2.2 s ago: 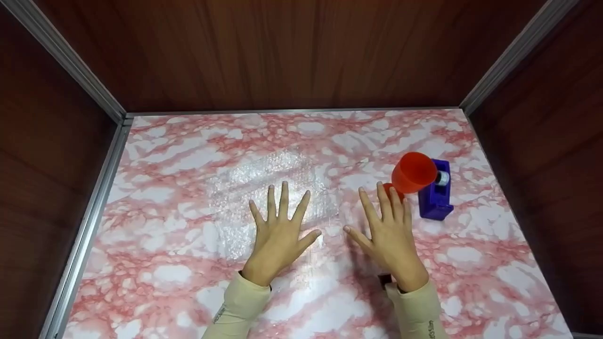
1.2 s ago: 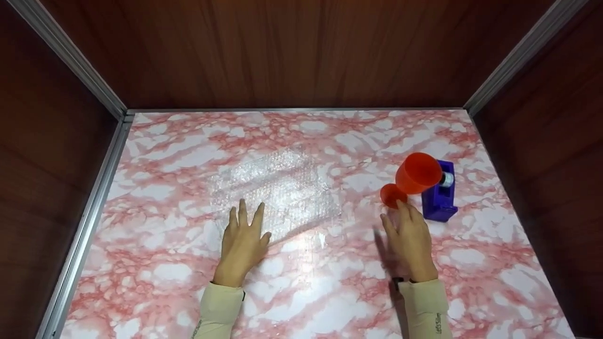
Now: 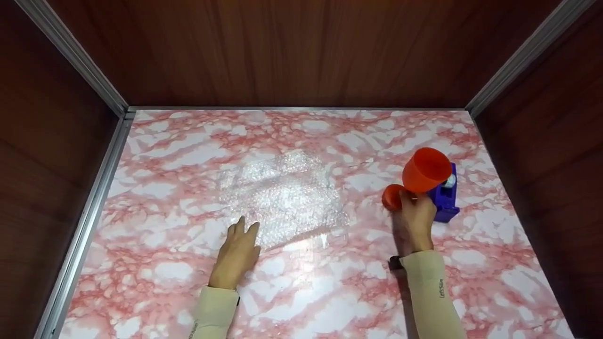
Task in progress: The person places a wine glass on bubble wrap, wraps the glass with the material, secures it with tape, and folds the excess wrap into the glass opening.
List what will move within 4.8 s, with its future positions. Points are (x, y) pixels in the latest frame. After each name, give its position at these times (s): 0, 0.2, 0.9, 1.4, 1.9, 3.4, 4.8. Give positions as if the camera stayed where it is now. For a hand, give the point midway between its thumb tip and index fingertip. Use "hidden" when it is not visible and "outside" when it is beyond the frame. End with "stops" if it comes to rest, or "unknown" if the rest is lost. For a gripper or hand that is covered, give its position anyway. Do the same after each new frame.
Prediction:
orange plastic wine glass: (419, 176) (426, 177) (428, 187) (410, 182) (336, 189) (283, 204) (287, 204)
clear bubble wrap sheet: (285, 200) (291, 203) (320, 210) (321, 211) (321, 214) (327, 211) (328, 212)
left hand: (263, 232) (268, 233) (295, 239) (299, 239) (279, 235) (278, 196) (286, 192)
right hand: (405, 186) (409, 189) (413, 202) (396, 205) (333, 215) (286, 230) (300, 200)

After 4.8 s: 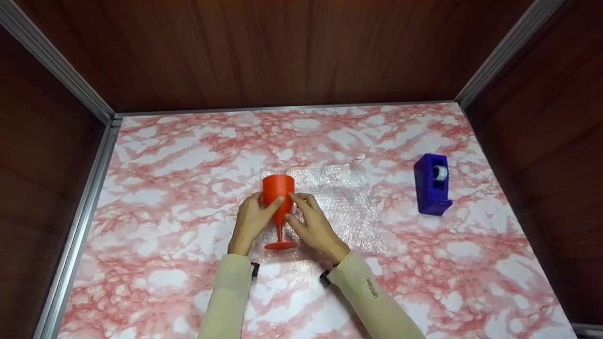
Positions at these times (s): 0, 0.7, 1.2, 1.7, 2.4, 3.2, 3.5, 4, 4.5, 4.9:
orange plastic wine glass: (279, 205) (283, 205) (286, 204) (288, 204) (293, 204) (299, 204) (300, 204) (304, 203) (307, 203) (309, 203)
left hand: (279, 193) (282, 192) (285, 191) (277, 188) (285, 190) (293, 188) (296, 188) (300, 188) (304, 187) (307, 187)
right hand: (292, 200) (298, 201) (303, 200) (306, 200) (311, 199) (312, 199) (315, 198) (318, 199) stops

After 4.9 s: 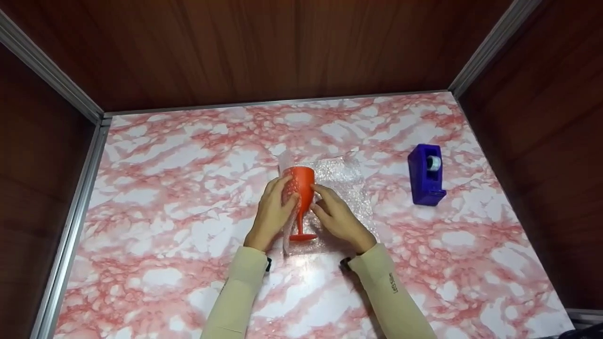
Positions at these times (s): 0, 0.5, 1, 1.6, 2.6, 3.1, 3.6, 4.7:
clear bubble wrap sheet: (324, 202) (325, 202) (326, 202) (324, 202) (316, 201) (315, 201) (314, 200) (310, 200)

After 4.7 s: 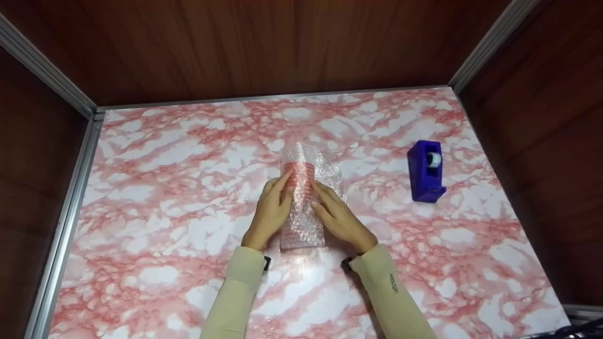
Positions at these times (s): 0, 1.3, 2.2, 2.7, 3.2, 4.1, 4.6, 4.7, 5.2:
orange plastic wine glass: (301, 192) (302, 192) (303, 192) (306, 192) (310, 192) (316, 190) stops
left hand: (296, 176) (299, 178) (297, 178) (302, 181) (308, 183) (324, 185) (328, 186) stops
right hand: (317, 188) (320, 188) (322, 187) (325, 185) (328, 185) (335, 186) (339, 188) (340, 187) (344, 182)

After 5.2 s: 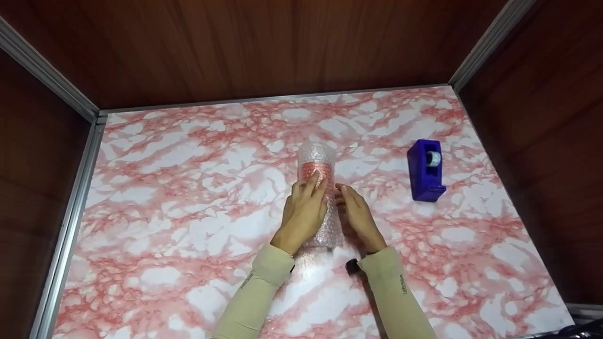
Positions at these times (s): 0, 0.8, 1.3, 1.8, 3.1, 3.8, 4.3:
orange plastic wine glass: (318, 190) (316, 193) (313, 197) stops
clear bubble wrap sheet: (318, 196) (316, 198) (314, 202) (312, 207) stops
left hand: (330, 186) (322, 187) (311, 192) (309, 195) (319, 189) (320, 189) unknown
right hand: (344, 182) (342, 181) (334, 187) (327, 188) (320, 194) (370, 179) (442, 174)

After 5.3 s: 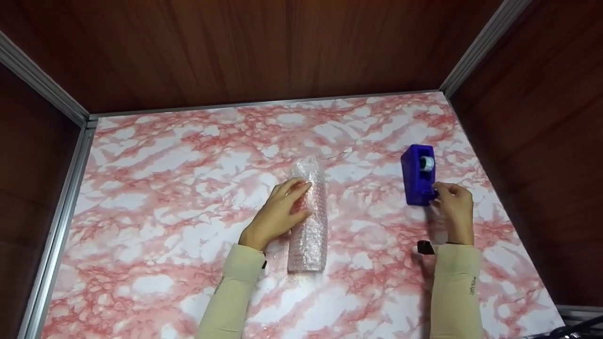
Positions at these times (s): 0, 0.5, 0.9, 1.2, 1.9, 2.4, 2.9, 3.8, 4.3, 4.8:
piece of clear tape: (432, 187) (432, 191) (431, 195) (432, 197) (432, 197) (427, 200) (418, 205) (370, 201) (329, 199) (310, 201)
right hand: (439, 182) (439, 184) (439, 189) (438, 192) (439, 195) (434, 196) (424, 201) (380, 198) (337, 196) (315, 201)

